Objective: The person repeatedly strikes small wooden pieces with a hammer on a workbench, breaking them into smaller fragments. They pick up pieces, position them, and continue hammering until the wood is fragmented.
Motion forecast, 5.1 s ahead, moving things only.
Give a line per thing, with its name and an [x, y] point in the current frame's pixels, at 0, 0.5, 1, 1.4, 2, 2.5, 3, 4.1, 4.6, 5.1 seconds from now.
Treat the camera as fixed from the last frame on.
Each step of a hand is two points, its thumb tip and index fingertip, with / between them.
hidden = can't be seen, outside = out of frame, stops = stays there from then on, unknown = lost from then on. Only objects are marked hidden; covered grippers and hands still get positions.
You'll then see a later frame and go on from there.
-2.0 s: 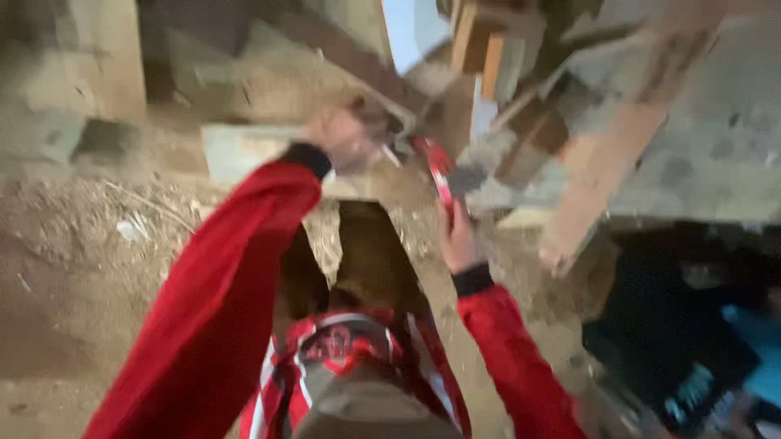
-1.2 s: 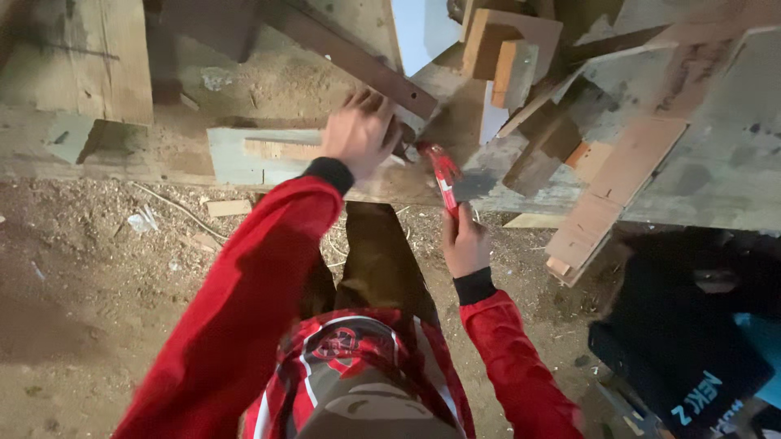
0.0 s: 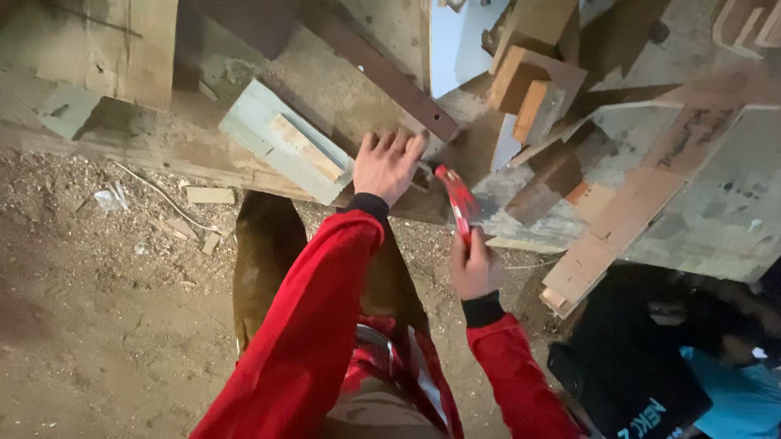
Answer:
red claw hammer: [460, 210] [484, 228] [508, 230] [458, 245] [487, 210] [497, 240] outside outside outside outside
grey board with pale wooden cleat: [290, 140] [290, 140] [290, 140] [290, 140] [444, 220] [449, 249] outside outside stops
thin reddish-brown wooden strip: [417, 183] [429, 180] hidden hidden hidden [409, 254] outside outside outside outside
left hand: [410, 153]/[420, 130] [419, 155]/[430, 137] [426, 189]/[440, 166] [369, 239]/[360, 218] [410, 237]/[401, 207] [394, 290]/[401, 270] outside outside outside outside
right hand: [457, 236]/[467, 231] [471, 247]/[476, 237] [501, 263]/[506, 253] [437, 280]/[457, 268] [457, 247]/[491, 214] [470, 295]/[504, 261] outside outside outside outside

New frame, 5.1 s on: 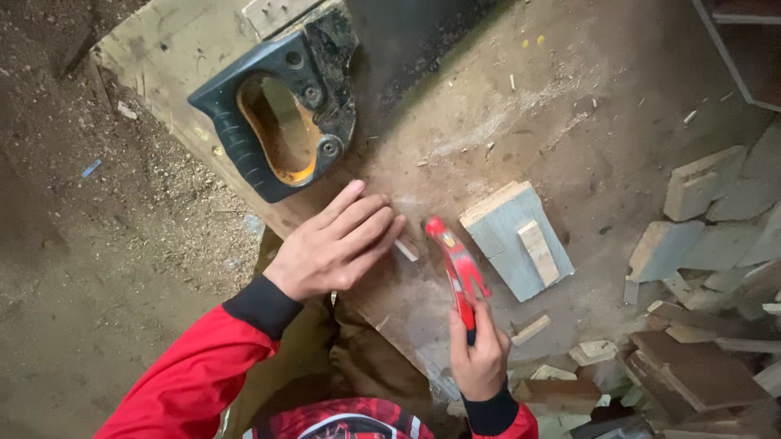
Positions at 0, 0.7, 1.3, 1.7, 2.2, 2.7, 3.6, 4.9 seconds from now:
red claw hammer: [460, 273] [464, 283] [497, 348] [480, 296] [474, 285] [455, 307] [482, 315] [494, 322]
thin reddish-brown wooden strip: [403, 248] [404, 249] [405, 254] [410, 254] [418, 261] [409, 271] hidden [423, 272]
left hand: [372, 251]/[402, 219] [373, 251]/[387, 225] [380, 261]/[385, 240] [367, 256]/[392, 235] [406, 234]/[417, 205] [412, 224]/[418, 203] [404, 227]/[429, 196] [421, 254]/[409, 233]
right hand: [454, 316]/[469, 302] [458, 314]/[471, 295] [467, 320]/[474, 304] [471, 324]/[484, 313] [464, 318]/[480, 303] [454, 333]/[466, 320] [467, 328]/[476, 317] [474, 345]/[481, 335]

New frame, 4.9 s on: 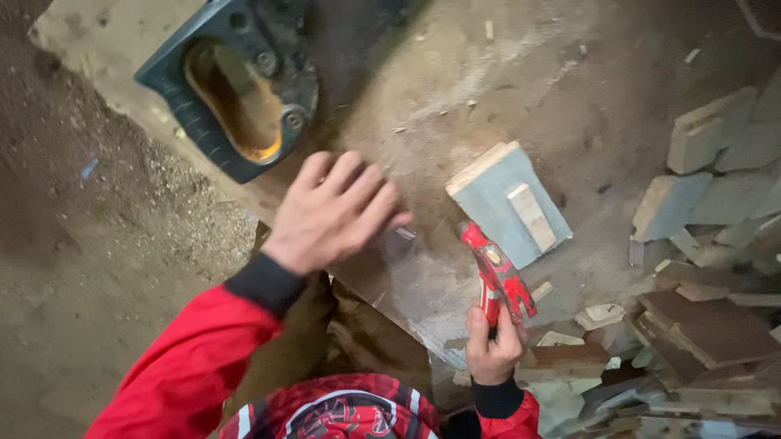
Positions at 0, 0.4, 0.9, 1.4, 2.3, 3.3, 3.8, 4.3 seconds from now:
red claw hammer: [494, 280] [520, 296] [510, 292] [516, 281] [521, 271] [517, 267] [589, 356] [515, 267]
thin reddish-brown wooden strip: [402, 230] [439, 220] [506, 230] [523, 215] [519, 216] [513, 218] [505, 216] [512, 212]
left hand: [399, 212]/[382, 190] [401, 247]/[414, 220] [500, 244]/[481, 252] [517, 228]/[496, 252] [514, 225]/[488, 253] [499, 239]/[474, 260] [492, 235]/[463, 256] [494, 232]/[468, 251]
right hand: [475, 306]/[482, 295] [499, 321]/[496, 321] [494, 315]/[504, 305] [502, 302]/[513, 291] [510, 307]/[516, 305] [497, 295]/[501, 288] [547, 336]/[533, 320] [492, 292]/[487, 297]

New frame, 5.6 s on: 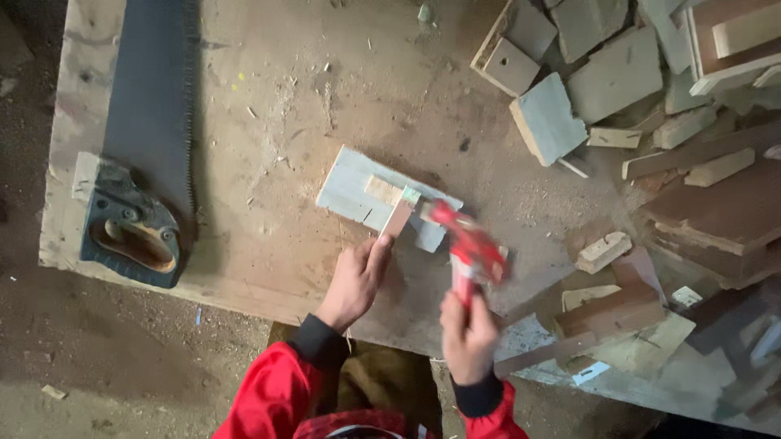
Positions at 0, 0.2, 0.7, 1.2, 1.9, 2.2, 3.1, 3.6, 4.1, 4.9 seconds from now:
red claw hammer: [465, 256] [580, 362] [452, 254] [478, 278] [433, 255] [444, 255] [429, 248] [446, 245] [441, 247] [503, 326]
right hand: [453, 296]/[453, 293] [515, 354]/[502, 336] [438, 290]/[444, 286] [459, 306]/[462, 300] [426, 291]/[434, 281] [432, 294]/[440, 288] [425, 282]/[436, 270] [431, 283]/[435, 303] [436, 277]/[424, 279] [452, 305]/[444, 298]

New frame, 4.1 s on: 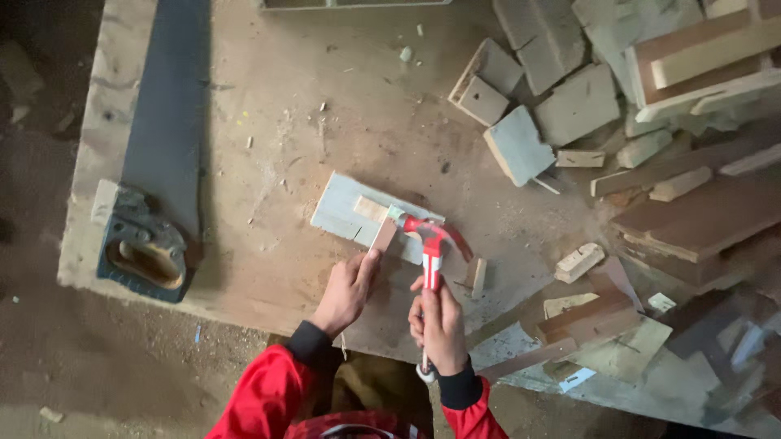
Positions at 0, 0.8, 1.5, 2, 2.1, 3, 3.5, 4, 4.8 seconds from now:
red claw hammer: [432, 261] [489, 333] [436, 276] [428, 272] [454, 280] [431, 283] [411, 272] [463, 331] [506, 288]
grey board with pale wooden cleat: [373, 216] [373, 216] [373, 216] [373, 216] [373, 216] [373, 216] [373, 216] [373, 216] [390, 253]
thin reddish-brown wooden strip: [384, 233] [387, 235] [392, 240] [389, 241] [389, 238] [384, 240] [386, 243] [395, 246] [427, 273]
left hand: [374, 255]/[375, 280] [375, 254]/[373, 281] [378, 258]/[375, 287] [376, 258]/[375, 287] [375, 256]/[374, 285] [373, 259]/[368, 286] [377, 260]/[373, 286] [380, 264]/[381, 277] [410, 299]/[395, 297]
right hand: [428, 290]/[417, 292] [442, 314]/[434, 308] [421, 302]/[416, 312] [422, 298]/[416, 313] [444, 309]/[434, 321] [416, 305]/[412, 309] [428, 308]/[422, 303] [459, 319]/[446, 313] [501, 308]/[480, 316]

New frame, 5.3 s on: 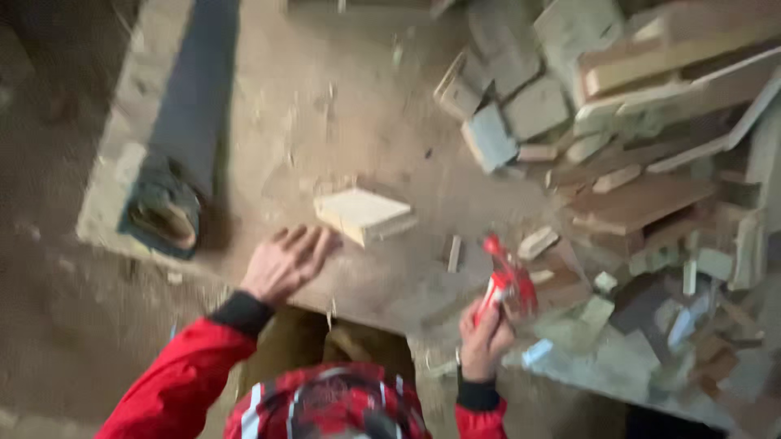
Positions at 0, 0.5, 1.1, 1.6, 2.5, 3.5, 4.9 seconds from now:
red claw hammer: [500, 285] [518, 316] [552, 321] [579, 353] [623, 347] [551, 263] [562, 290]
grey board with pale wooden cleat: [362, 213] [352, 248] [404, 250] [404, 250] [477, 316] [581, 124] [581, 124]
thin reddish-brown wooden strip: [388, 229] [354, 287] [411, 280] [411, 280] [429, 294] hidden [378, 191]
left hand: [316, 252]/[321, 228] [322, 275]/[324, 252] [374, 302]/[374, 274] [449, 330]/[441, 301] [423, 300]/[419, 266] [456, 184]/[472, 148] [551, 143]/[553, 134]
right hand: [493, 306]/[475, 312] [511, 345]/[485, 351] [551, 345]/[532, 357] [568, 361]/[565, 357] [606, 359]/[604, 354] [536, 272]/[535, 273] [539, 297]/[537, 316]

